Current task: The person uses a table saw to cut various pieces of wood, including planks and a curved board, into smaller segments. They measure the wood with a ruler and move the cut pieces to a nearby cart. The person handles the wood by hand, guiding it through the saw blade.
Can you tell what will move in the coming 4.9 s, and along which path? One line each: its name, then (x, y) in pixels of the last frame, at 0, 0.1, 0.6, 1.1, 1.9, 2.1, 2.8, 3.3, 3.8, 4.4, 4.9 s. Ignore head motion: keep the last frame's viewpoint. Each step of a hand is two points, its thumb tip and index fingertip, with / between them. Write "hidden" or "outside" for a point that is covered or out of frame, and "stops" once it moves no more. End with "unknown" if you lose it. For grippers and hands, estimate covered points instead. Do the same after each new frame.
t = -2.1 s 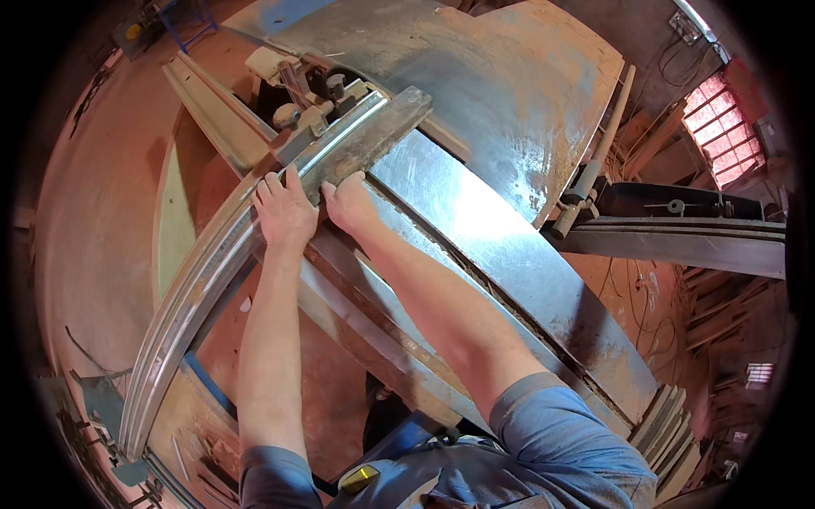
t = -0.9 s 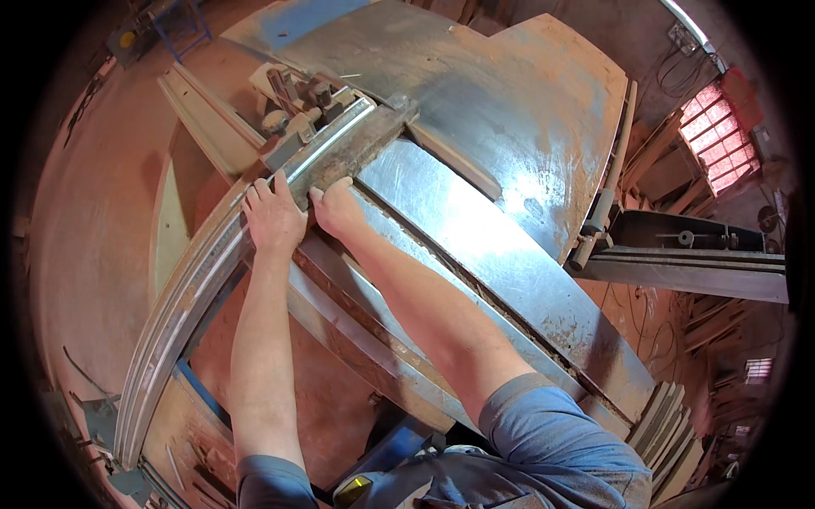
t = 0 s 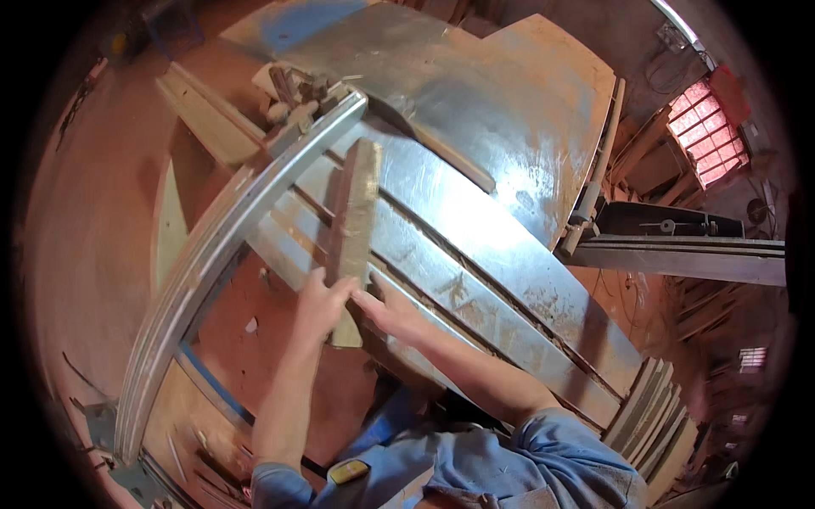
long squared wooden beam: (353, 229) (381, 235) (506, 130) (457, 96) (571, 292) (560, 336) (559, 369) (534, 404) (467, 425) (365, 455) (358, 476)
small wooden offcut block: (400, 106) (400, 106) (400, 106) (400, 106) (400, 106) (494, 233) (436, 322) (384, 404) (318, 505) outside outside
saw's sliding table with crosscut fence: (446, 277) (446, 277) (451, 275) (441, 271) (427, 374) stops
left hand: (351, 279)/(336, 273) (381, 295)/(367, 289) (419, 317)/(409, 295) (410, 328)/(409, 312) (485, 282)/(487, 249) (492, 251)/(501, 224) (491, 369)/(466, 345) (419, 459)/(391, 435) outside outside outside
right hand: (356, 290)/(360, 270) (369, 313)/(375, 293) (533, 189)/(549, 166) (472, 97)/(479, 74) (615, 331)/(584, 321) (592, 376)/(564, 369) (589, 398)/(555, 397) (571, 437)/(532, 422) (472, 460)/(466, 442) (382, 484)/(365, 465) (382, 482)/(365, 471)

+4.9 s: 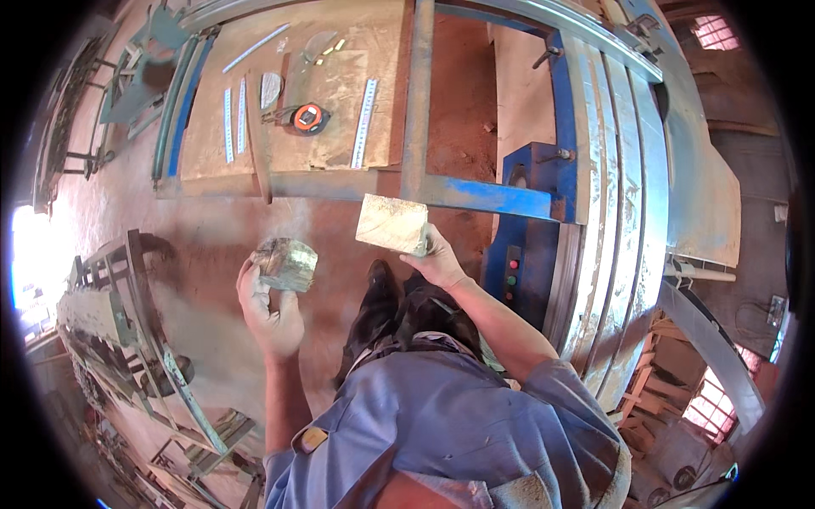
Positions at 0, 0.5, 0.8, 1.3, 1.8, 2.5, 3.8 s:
long squared wooden beam: (393, 225) (383, 225) (365, 226) (242, 197) (162, 218) (131, 174) (109, 187)
small wooden offcut block: (287, 265) (284, 275) (254, 289) (183, 321) (160, 327) (126, 258) hidden
left hand: (280, 289)/(254, 263) (280, 297)/(253, 277) (268, 307)/(232, 290) (206, 330)/(182, 322) (182, 335)/(168, 329) (137, 269)/(137, 264) (95, 195)/(109, 182)
right hand: (402, 257)/(408, 228) (398, 256)/(399, 227) (381, 261)/(381, 229) (254, 219)/(263, 210) (168, 211)/(158, 236) (132, 160)/(122, 177) (127, 207)/(132, 189)

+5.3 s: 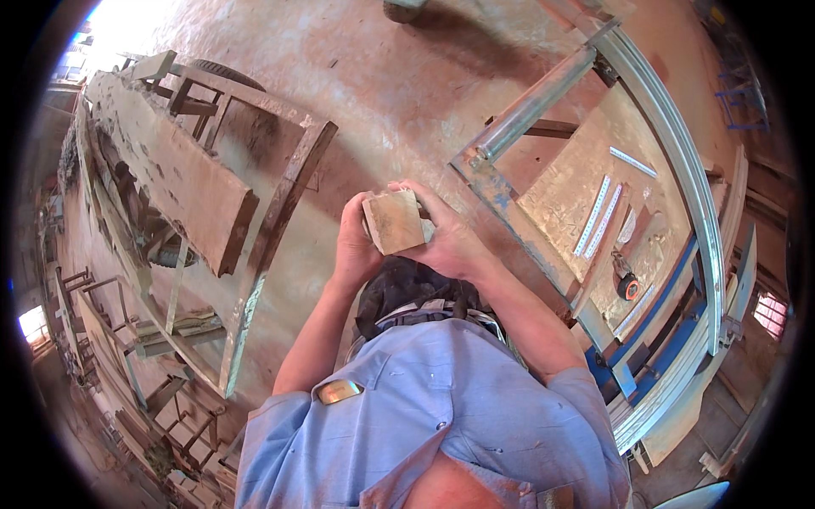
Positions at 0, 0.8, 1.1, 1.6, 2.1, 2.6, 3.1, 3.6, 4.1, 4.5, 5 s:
long squared wooden beam: (396, 221) (395, 240) (411, 240) (441, 177) (499, 178) (545, 190) (623, 216) (612, 215) (580, 177) (583, 175) (577, 181)
left hand: (400, 234)/(371, 197) (399, 235)/(373, 203) (403, 237)/(377, 195) (399, 253)/(379, 206) (411, 266)/(401, 224) (473, 226)/(479, 245) (616, 238)/(613, 232) (580, 215)/(582, 230) (553, 240)/(547, 203) (557, 240)/(547, 205) (348, 215)/(368, 215)
right hand: (392, 251)/(398, 184) (408, 281)/(407, 225) (411, 272)/(420, 203) (469, 167)/(479, 130) (573, 128)/(547, 133) (562, 186)/(536, 174) (628, 191)/(613, 165) (623, 196)/(598, 169) (587, 179)/(573, 174) (571, 181)/(605, 176) (588, 184)/(617, 172)

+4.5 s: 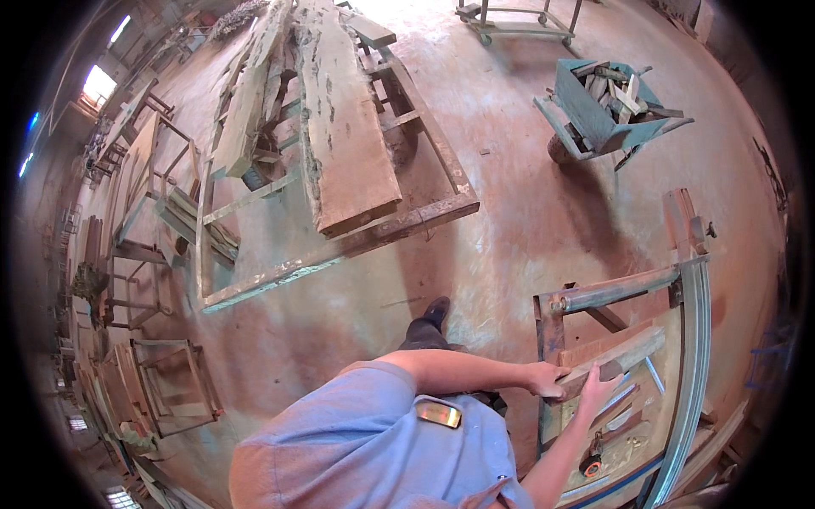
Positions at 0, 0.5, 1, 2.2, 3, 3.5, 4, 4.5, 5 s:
long live-edge wooden slab: (341, 115) (341, 115) (334, 114) (323, 107) (323, 89) (328, 81) (339, 95) (342, 88) (348, 66)
left hand: (562, 398)/(570, 371) (434, 279)/(445, 290) (329, 225)/(353, 227) (336, 216)/(352, 211) (335, 229)/(352, 224) (326, 232)/(343, 227) (316, 235)/(332, 230) (309, 241)/(322, 237) (298, 244)/(318, 241)
right hand: (597, 363)/(623, 373) (610, 370)/(635, 373) (524, 292)/(545, 274) (399, 177)/(399, 194) (395, 190)/(401, 204) (384, 198)/(386, 213) (377, 202)/(379, 215) (375, 207)/(381, 221) (385, 202)/(393, 217)

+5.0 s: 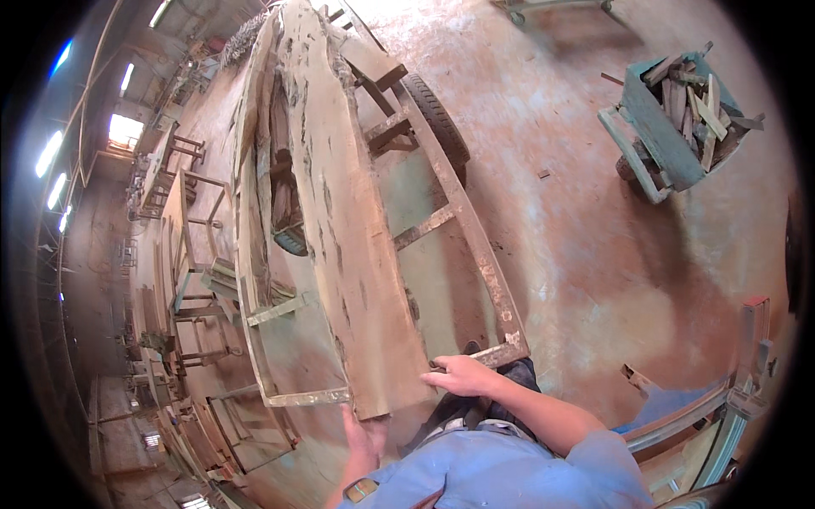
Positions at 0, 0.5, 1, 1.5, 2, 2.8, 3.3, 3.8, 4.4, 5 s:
long live-edge wooden slab: (337, 191) (334, 180) (340, 208) (354, 252) (372, 263) (369, 244) (357, 240) (341, 227) (346, 224) (355, 250)
left hand: (342, 403)/(363, 387) (350, 400)/(369, 386) (350, 401)/(370, 387) (365, 402)/(381, 388) (374, 422)/(381, 413) (358, 438)/(364, 433) (363, 429)/(367, 423) (372, 412)/(380, 404) (367, 402)/(378, 395) (360, 405)/(382, 390)
right hand: (423, 377)/(436, 370) (468, 333)/(464, 331) (482, 324)/(476, 328) (426, 370)/(431, 358) (434, 358)/(437, 356) (449, 356)/(446, 358) (457, 364)/(451, 370) (459, 370)/(456, 375) (454, 347)/(450, 350) (456, 333)/(447, 341)

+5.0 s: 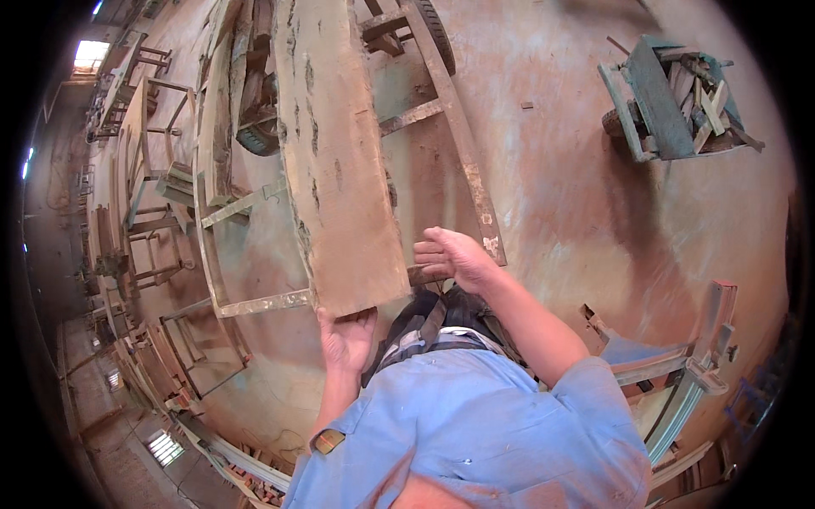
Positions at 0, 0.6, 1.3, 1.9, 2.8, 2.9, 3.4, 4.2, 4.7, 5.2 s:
long live-edge wooden slab: (331, 134) (324, 113) (323, 95) stops
left hand: (321, 308)/(345, 292) (352, 300)/(371, 283) (344, 312)/(369, 305) (320, 329)/(338, 321) (289, 324)/(304, 323) (285, 327)/(300, 326) (269, 320)/(278, 315) (298, 392)/(301, 391) (245, 363)/(246, 357) (228, 361)/(231, 364)
right hand: (433, 230)/(420, 240) (378, 249)/(374, 253) (388, 245)/(390, 248) (485, 208)/(497, 196) (507, 228)/(511, 238) (516, 235)/(517, 245) (414, 293)/(426, 292) (267, 331)/(280, 323) (234, 333)/(243, 326) (216, 305)/(226, 301)

